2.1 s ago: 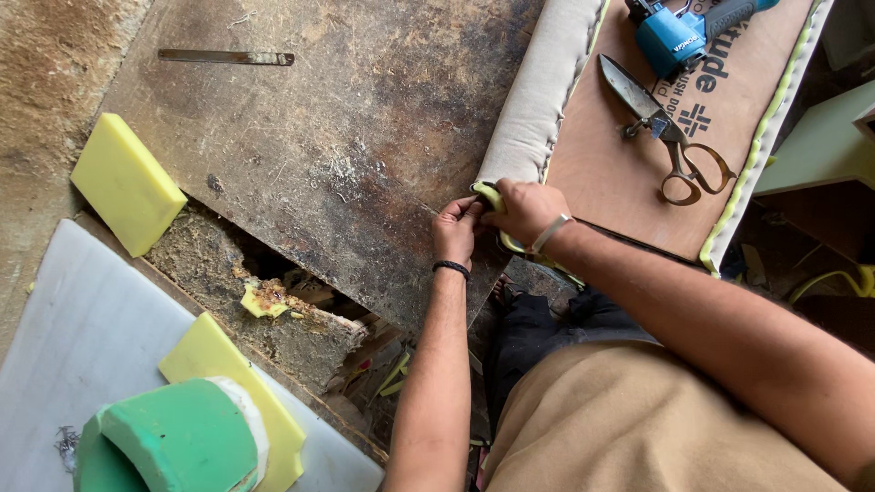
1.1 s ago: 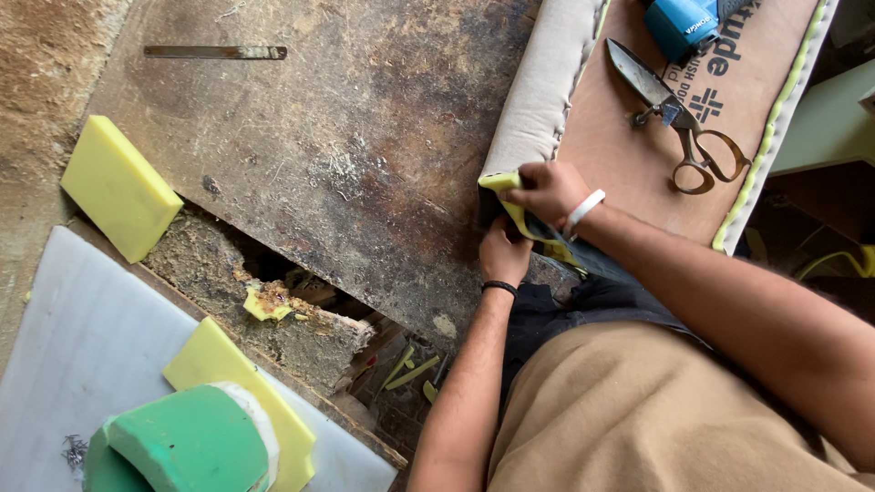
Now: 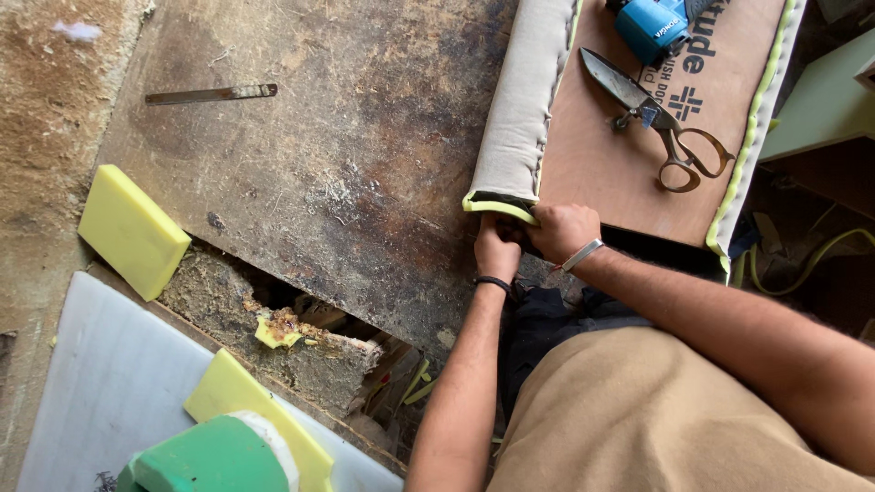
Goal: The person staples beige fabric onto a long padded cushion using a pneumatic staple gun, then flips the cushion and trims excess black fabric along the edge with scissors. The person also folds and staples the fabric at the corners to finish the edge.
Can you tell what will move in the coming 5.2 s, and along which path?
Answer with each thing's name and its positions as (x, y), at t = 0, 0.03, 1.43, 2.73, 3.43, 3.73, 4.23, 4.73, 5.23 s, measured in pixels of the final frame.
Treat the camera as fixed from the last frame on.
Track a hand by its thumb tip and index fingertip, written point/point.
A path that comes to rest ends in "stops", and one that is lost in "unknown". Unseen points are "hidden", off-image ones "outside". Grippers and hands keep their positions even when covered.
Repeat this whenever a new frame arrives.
large brass-handled scissors: (658, 118) (658, 118) (658, 118) (658, 118) (682, 119) (779, 214) (806, 211) (620, 212) (631, 188)
strip of black fabric with yellow foam: (517, 213) (516, 213) (536, 219) (538, 239) (513, 231) (521, 235) (518, 233) (505, 232) (511, 229)
left hand: (515, 231)/(503, 212) (513, 231)/(502, 212) (561, 224)/(556, 219) (620, 260)/(622, 258) (612, 283)/(605, 279) (619, 274)/(605, 266) (641, 260)/(638, 257) (632, 254)/(636, 255) (668, 247)/(626, 244)
right hand: (521, 222)/(537, 222) (521, 221)/(537, 221) (587, 241)/(591, 222) (645, 188)/(642, 172) (686, 163)/(697, 169) (836, 238)/(830, 238) (856, 251)/(853, 232) (649, 231)/(645, 213) (650, 227)/(650, 210)

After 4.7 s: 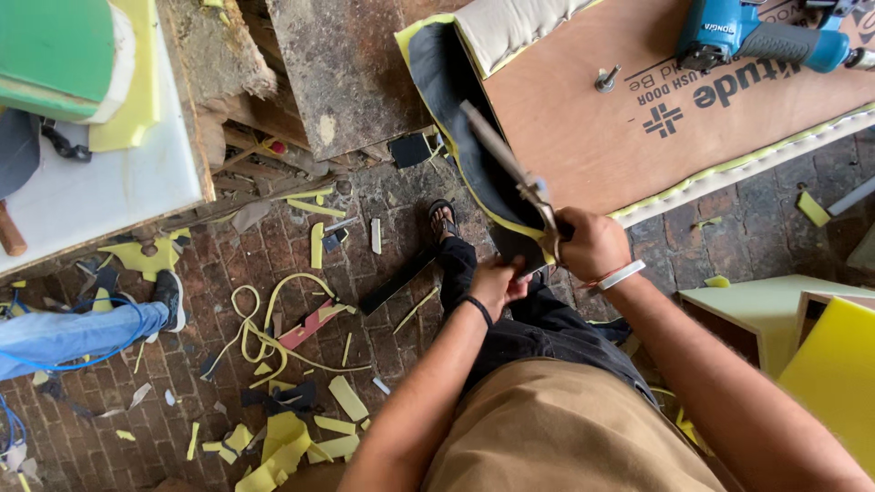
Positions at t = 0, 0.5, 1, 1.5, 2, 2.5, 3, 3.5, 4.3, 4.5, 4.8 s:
large brass-handled scissors: (528, 184) (555, 176) (635, 339) (620, 328) (572, 297) (544, 274) (518, 241) (496, 215) (492, 200) (494, 201) (488, 191)
strip of black fabric with yellow foam: (465, 150) (464, 141) (463, 156) (458, 156) (456, 153) (457, 148) (463, 157) (457, 147) (457, 120) (456, 119) (463, 124)
left hand: (525, 255)/(527, 259) (543, 263)/(521, 234) (524, 252)/(525, 253) (523, 248)/(518, 248) (521, 260)/(501, 242) (514, 267)/(505, 251) (493, 278)/(490, 258) (458, 282)/(456, 257) (473, 129)/(458, 138) (470, 130)/(442, 120) (469, 129)/(462, 129)
right hand: (543, 237)/(555, 225) (546, 235)/(561, 226) (668, 394)/(672, 401) (648, 358)/(653, 384) (586, 330)/(593, 347) (545, 309)/(562, 324) (511, 272)/(530, 292) (489, 239)/(500, 262) (506, 232)/(517, 259) (515, 237)/(523, 263) (511, 231)/(517, 254)

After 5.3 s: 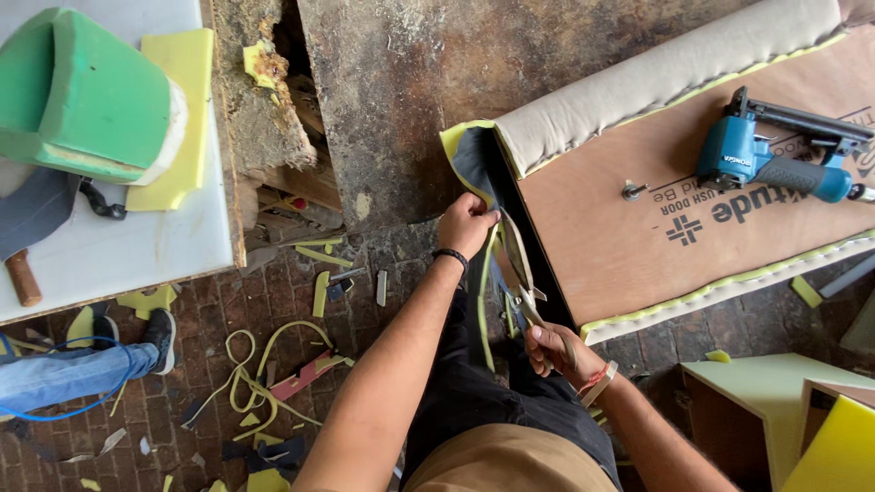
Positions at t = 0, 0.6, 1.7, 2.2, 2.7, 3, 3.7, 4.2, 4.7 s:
large brass-handled scissors: (524, 294) (509, 263) (479, 211) (466, 201) (522, 235) (533, 272) (487, 74) (453, 33) (453, 33)
strip of black fabric with yellow foam: (489, 225) (483, 240) (448, 239) (393, 211) (323, 175) hidden hidden hidden hidden
beige upholstery fabric: (544, 126) (544, 126) (544, 126) (544, 126) (544, 126) (542, 152) (497, 261) (482, 239) (511, 208)
left hand: (496, 212)/(483, 211) (483, 216)/(476, 219) (448, 239)/(438, 235) (388, 218)/(383, 213) (454, 167)/(457, 158) (487, 159)/(482, 148) (509, 268)/(501, 279) (503, 255)/(500, 264) (504, 227)/(522, 226)
right hand: (536, 329)/(537, 351) (509, 295)/(519, 317) (468, 238)/(468, 260) (446, 225)/(454, 249) (512, 268)/(516, 292) (511, 306)/(515, 328) (460, 91)/(467, 110) (502, 194)/(527, 211) (516, 213)/(547, 227)

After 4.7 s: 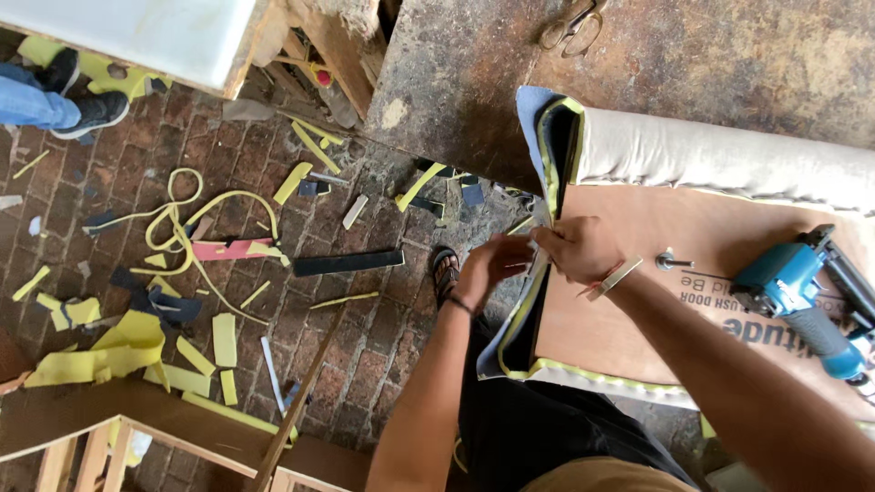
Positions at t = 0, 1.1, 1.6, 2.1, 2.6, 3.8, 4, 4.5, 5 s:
blue pneumatic staple gun: (800, 291) (800, 291) (809, 294) (656, 284) (706, 297) (794, 220) stops
beige upholstery fabric: (537, 225) (574, 223) (583, 240) (581, 238) (575, 244) (564, 164) (558, 157) (560, 154) (556, 163)
left hand: (513, 237)/(529, 245) (566, 238)/(571, 222) (577, 256)/(573, 211) (589, 260)/(579, 203) (597, 274)/(585, 205) (513, 293)/(529, 276) (504, 276)/(511, 274) (508, 267)/(513, 267) (516, 275)/(518, 258)
right hand: (534, 232)/(553, 261) (573, 258)/(578, 279) (750, 315)/(819, 273) (638, 308)/(660, 307) (672, 318)/(693, 332) (510, 264)/(478, 244) (511, 274)/(530, 267) (513, 264)/(535, 267) (523, 231)/(522, 239)

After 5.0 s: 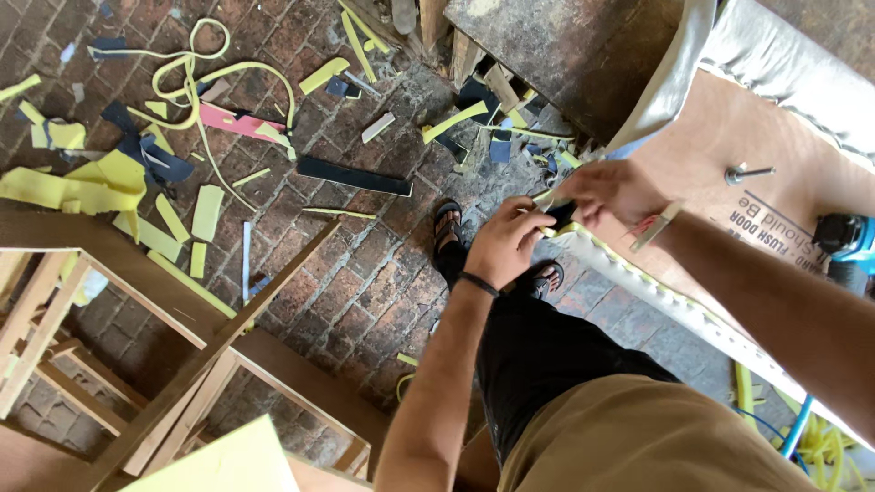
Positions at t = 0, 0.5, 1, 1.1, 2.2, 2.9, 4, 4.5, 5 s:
beige upholstery fabric: (652, 116) (638, 131) (638, 109) (644, 107) (653, 100) (645, 109) (655, 105) (650, 106) (647, 112)
left hand: (542, 235)/(551, 218) (550, 247)/(538, 246) (355, 169)/(360, 166) (335, 198)/(332, 162) (544, 224)/(558, 218) (577, 246)/(567, 220) (580, 240)/(567, 207) (576, 239)/(561, 210) (561, 233)/(560, 232)
right hand: (566, 193)/(560, 201) (574, 217)/(568, 217) (561, 219)/(557, 218) (552, 225)/(545, 211) (528, 214)/(518, 203) (561, 223)/(541, 218) (575, 218)/(557, 217) (580, 214)/(583, 246) (536, 212)/(559, 241)

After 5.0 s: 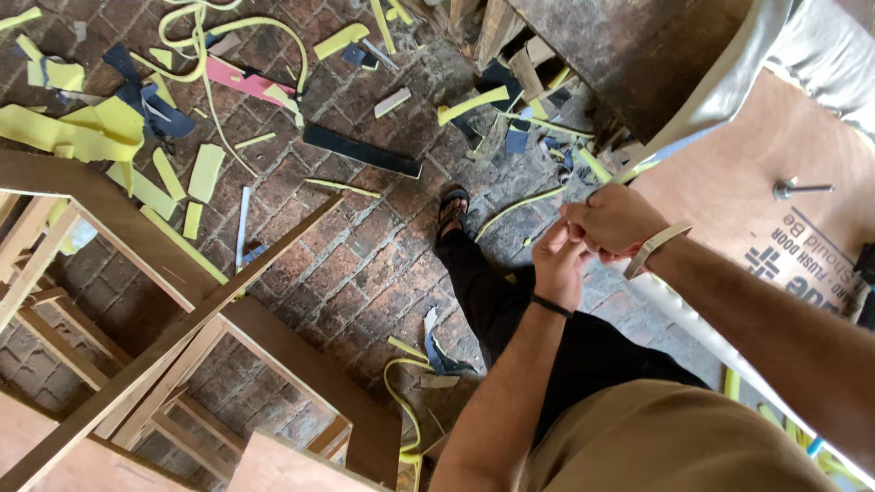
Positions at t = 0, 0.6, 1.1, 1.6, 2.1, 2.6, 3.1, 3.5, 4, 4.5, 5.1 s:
blue pneumatic staple gun: (865, 280) (865, 280) (865, 280) outside (741, 288) (672, 254) (687, 266) (770, 301) (840, 330) (847, 306) (847, 306)
beige upholstery fabric: (700, 116) (690, 132) (690, 129) (680, 135) (680, 133) (691, 130) (684, 130) (662, 149) (622, 179) (638, 164) (648, 159)
left hand: (586, 233)/(585, 232) (588, 211)/(619, 220) (598, 224)/(601, 198) (601, 245)/(586, 197) (607, 241)/(583, 202) (622, 254)/(587, 199) (570, 228)/(586, 203) (609, 190)/(630, 197) (573, 231)/(591, 245) (575, 203)/(593, 225) (609, 224)/(608, 167)
right hand: (566, 209)/(587, 241) (598, 237)/(614, 261) (594, 246)/(610, 265) (811, 322)/(822, 317) (720, 330)/(734, 324) (684, 298)/(697, 293) (682, 305)/(703, 298) (756, 337)/(779, 284) (796, 361)/(849, 325) (595, 206)/(593, 248) (612, 236)/(603, 244)

